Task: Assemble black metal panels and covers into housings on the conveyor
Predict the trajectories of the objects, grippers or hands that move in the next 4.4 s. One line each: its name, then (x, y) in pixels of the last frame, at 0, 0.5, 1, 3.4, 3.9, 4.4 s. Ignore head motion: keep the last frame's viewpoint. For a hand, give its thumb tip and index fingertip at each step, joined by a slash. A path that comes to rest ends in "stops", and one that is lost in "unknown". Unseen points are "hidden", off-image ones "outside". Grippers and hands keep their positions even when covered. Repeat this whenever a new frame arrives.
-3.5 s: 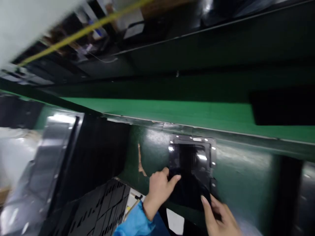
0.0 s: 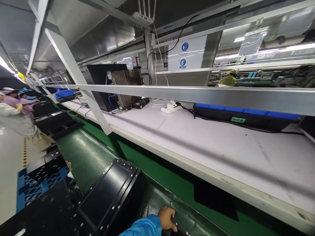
black studded metal cover: (107, 195) (107, 195) (105, 197) outside stops
black metal frame plate with cutouts: hidden hidden hidden (111, 193) (119, 202) (121, 188)
left hand: (181, 235)/(174, 223) (178, 224)/(175, 219) (122, 203)/(111, 186) (115, 186)/(105, 178) (116, 192)/(106, 188) (111, 176)/(106, 175)

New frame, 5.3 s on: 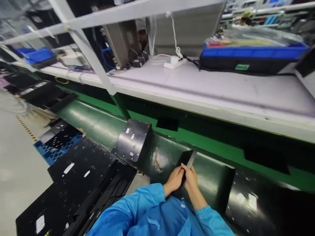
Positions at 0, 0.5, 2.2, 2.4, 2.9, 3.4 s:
black metal frame plate with cutouts: (187, 169) (168, 169) (185, 164) stops
glossy black glass panel: (167, 123) (167, 123) (159, 116) (173, 130) (197, 186) (189, 172)
left hand: (183, 171)/(184, 168) (161, 161)/(161, 164) (154, 155)/(155, 151) (161, 153)/(160, 147) unknown
right hand: (181, 165)/(184, 164) (176, 161)/(176, 162) (165, 119)/(166, 119) (180, 131)/(181, 133) (211, 185)/(211, 186) (196, 180)/(191, 180)

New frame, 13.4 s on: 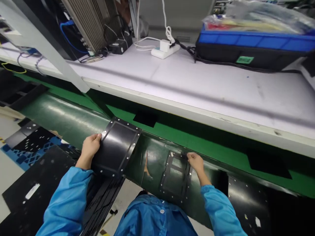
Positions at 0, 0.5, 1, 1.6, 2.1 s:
glossy black glass panel: (146, 119) (136, 113) (159, 126) (203, 225) (193, 221)
left hand: (100, 135)/(102, 138) (91, 146)/(91, 149) (140, 163)/(143, 158) (154, 190)/(163, 196) unknown
right hand: (187, 155)/(185, 156) (144, 120)/(146, 111) (164, 125)/(169, 128) (213, 216)/(213, 214) (192, 187)/(199, 176)

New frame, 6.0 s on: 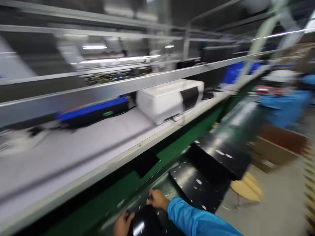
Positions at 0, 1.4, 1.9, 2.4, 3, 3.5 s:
black studded metal cover: hidden outside outside (172, 206) (190, 190) hidden
left hand: (136, 205)/(134, 205) outside unknown
right hand: (148, 205)/(148, 197) (152, 225)/(153, 234) (158, 235)/(159, 232) (181, 193)/(185, 192) (193, 176)/(197, 176) (175, 179)/(176, 178)

